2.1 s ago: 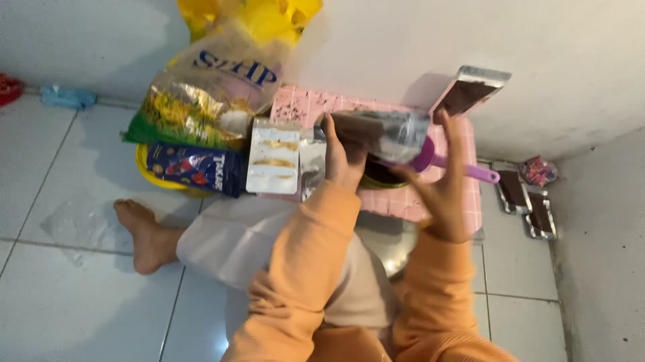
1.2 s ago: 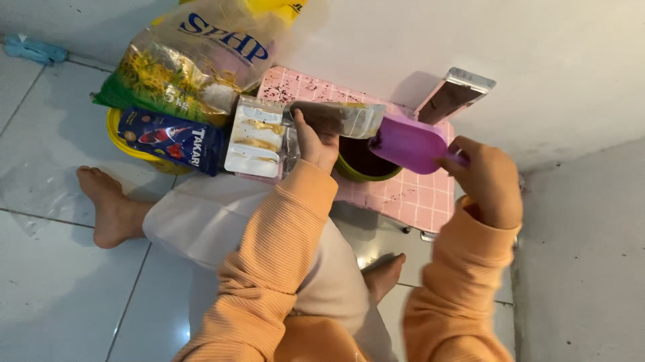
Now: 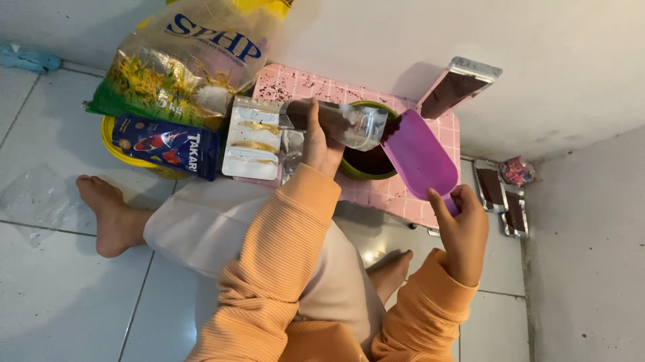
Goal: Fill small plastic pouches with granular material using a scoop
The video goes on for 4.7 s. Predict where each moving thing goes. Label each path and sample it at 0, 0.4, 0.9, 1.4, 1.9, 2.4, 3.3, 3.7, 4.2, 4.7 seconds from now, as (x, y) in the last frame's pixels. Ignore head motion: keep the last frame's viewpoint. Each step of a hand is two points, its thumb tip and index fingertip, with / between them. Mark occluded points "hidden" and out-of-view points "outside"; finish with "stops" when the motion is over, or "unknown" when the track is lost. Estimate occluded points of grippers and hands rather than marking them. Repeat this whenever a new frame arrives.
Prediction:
purple plastic scoop: (423, 163) (420, 165) (434, 160) (419, 162) (417, 164) (421, 158) (422, 149) (424, 145) (426, 151) (430, 139)
left hand: (315, 96)/(329, 106) (314, 98)/(323, 106) (305, 91)/(319, 99) (308, 95)/(319, 102) (314, 93)/(319, 105) (316, 93)/(320, 104) (311, 97)/(313, 101) (309, 98)/(314, 101) (313, 103)/(325, 104) (310, 102)/(322, 105)
right hand: (431, 194)/(442, 204) (428, 195)/(442, 206) (447, 197)/(454, 208) (436, 197)/(447, 206) (433, 199)/(449, 207) (433, 197)/(450, 202) (434, 188)/(456, 198) (437, 185)/(461, 196) (438, 184)/(469, 185) (439, 177)/(476, 182)

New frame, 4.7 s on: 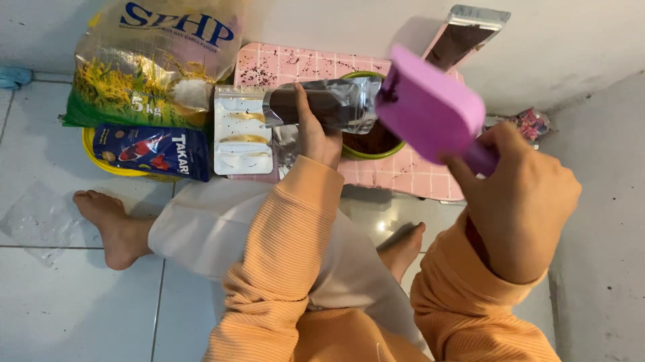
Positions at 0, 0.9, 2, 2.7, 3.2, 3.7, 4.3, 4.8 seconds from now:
clear and silver zip pouch of brown granules: (324, 106) (316, 105) (308, 89) (316, 91) stops
purple plastic scoop: (435, 113) (459, 124) (401, 120) (421, 120) (421, 118) (421, 117) (420, 139) (396, 127)
left hand: (296, 86)/(310, 86) (287, 87)/(302, 86) (275, 60)/(292, 79) (296, 67)/(307, 73) (298, 67)/(312, 72) (299, 69)/(315, 77) (298, 70)/(307, 77) (296, 60)/(303, 78)
right hand: (449, 155)/(492, 157) (472, 152)/(502, 159) (417, 141)/(433, 141) (438, 153)/(461, 156) (438, 152)/(467, 156) (441, 150)/(467, 155) (433, 162)/(461, 164) (407, 144)/(423, 142)

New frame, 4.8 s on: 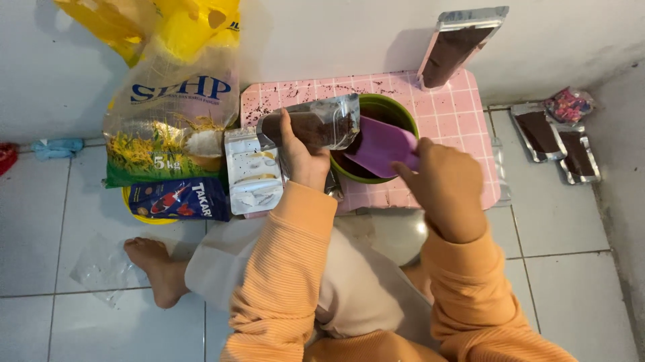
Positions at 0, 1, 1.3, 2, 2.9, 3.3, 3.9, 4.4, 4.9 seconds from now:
clear and silver zip pouch of brown granules: (310, 125) (315, 125) (314, 125) (316, 126) (314, 125) (314, 124) (308, 105) (365, 85) (371, 112)
purple plastic scoop: (389, 149) (423, 152) (434, 141) (416, 149) (413, 146) (434, 127) (415, 140) stops
left hand: (279, 103)/(294, 113) (291, 109)/(302, 111) (289, 108)/(307, 107) (292, 109)/(308, 111) (292, 109)/(308, 109) (289, 110)/(306, 112) (267, 102)/(292, 97) (338, 102)/(345, 102) (333, 104)/(344, 98)
right hand: (400, 167)/(419, 160) (445, 180)/(477, 199) (456, 180)/(471, 191) (438, 183)/(472, 191) (434, 182)/(469, 182) (454, 138)/(481, 158) (348, 135)/(370, 97) (387, 101)/(370, 93) (400, 113)/(392, 94)

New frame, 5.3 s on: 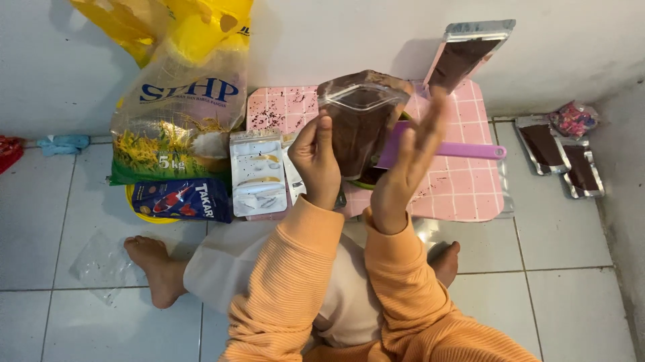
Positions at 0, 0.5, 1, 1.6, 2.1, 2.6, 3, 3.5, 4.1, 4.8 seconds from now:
clear and silver zip pouch of brown granules: (358, 121) (345, 118) (358, 120) (359, 112) (352, 110) (348, 123) (335, 115) (332, 117) (355, 121) (330, 132)
left hand: (324, 123)/(331, 115) (313, 120)/(325, 118) (345, 122)/(342, 120) (331, 123)/(347, 125) (323, 120)/(339, 127) (314, 122)/(330, 132) (309, 121)/(307, 81) (352, 139)/(326, 100) (340, 139)/(329, 105) (282, 109)/(307, 105)
right hand: (412, 129)/(447, 97) (341, 153)/(354, 131) (364, 141)/(373, 137) (361, 155)/(389, 115) (347, 153)/(359, 116) (380, 141)/(369, 132) (348, 166)/(356, 137) (341, 192)/(358, 122) (348, 129)/(363, 97) (386, 161)/(414, 88)

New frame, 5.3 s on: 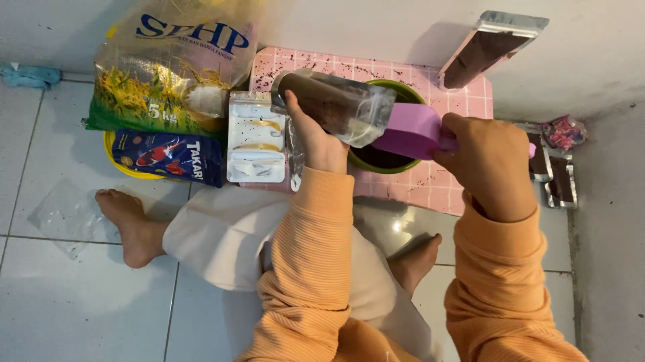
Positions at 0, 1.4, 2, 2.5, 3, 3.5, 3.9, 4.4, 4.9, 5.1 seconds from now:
clear and silver zip pouch of brown granules: (335, 106) (337, 108) (336, 108) (338, 110) (337, 111) (339, 110) (339, 111) (322, 104) (321, 102) (332, 103)
purple plastic scoop: (421, 134) (473, 115) (458, 115) (459, 121) (461, 118) (460, 115) (457, 113) (438, 129) (426, 133) (451, 128)
left hand: (288, 92)/(312, 81) (294, 104)/(315, 107) (293, 107)/(312, 103) (296, 113)/(315, 101) (296, 113)/(318, 104) (297, 113)/(322, 108) (297, 112)/(315, 108) (277, 110)/(298, 98) (276, 98)/(303, 101) (286, 102)/(307, 104)
right hand: (439, 151)/(458, 144) (513, 161)/(535, 169) (489, 160)/(508, 162) (486, 161)/(510, 167) (494, 160)/(521, 171) (499, 155)/(521, 169) (490, 139)/(508, 157) (473, 135)/(489, 151) (450, 144)/(464, 150) (490, 150)/(502, 160)

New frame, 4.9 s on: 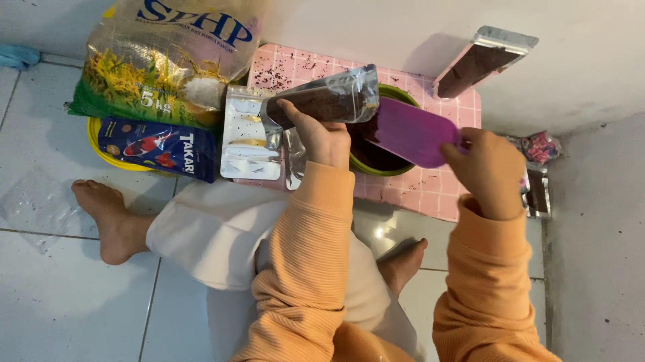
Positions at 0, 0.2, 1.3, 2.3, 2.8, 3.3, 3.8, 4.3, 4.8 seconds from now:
clear and silver zip pouch of brown granules: (322, 100) (333, 101) (342, 106) (342, 109) (343, 110) (336, 96) (323, 100) (330, 100) (343, 101)
purple plastic scoop: (423, 136) (449, 132) (470, 126) (471, 125) (470, 129) (450, 145) (407, 140) (456, 127) (472, 122)
left hand: (278, 91)/(303, 98) (289, 97)/(308, 101) (302, 102)/(323, 92) (302, 104)/(322, 93) (304, 104)/(327, 92) (290, 95)/(317, 78) (278, 99)/(306, 99) (289, 98)/(311, 87) (301, 100)/(325, 82)
right hand: (446, 148)/(458, 154) (484, 155)/(495, 165) (511, 159)/(521, 178) (513, 154)/(528, 178) (513, 159)/(529, 178) (490, 159)/(503, 176) (429, 145)/(445, 154) (492, 148)/(496, 167) (506, 155)/(519, 168)

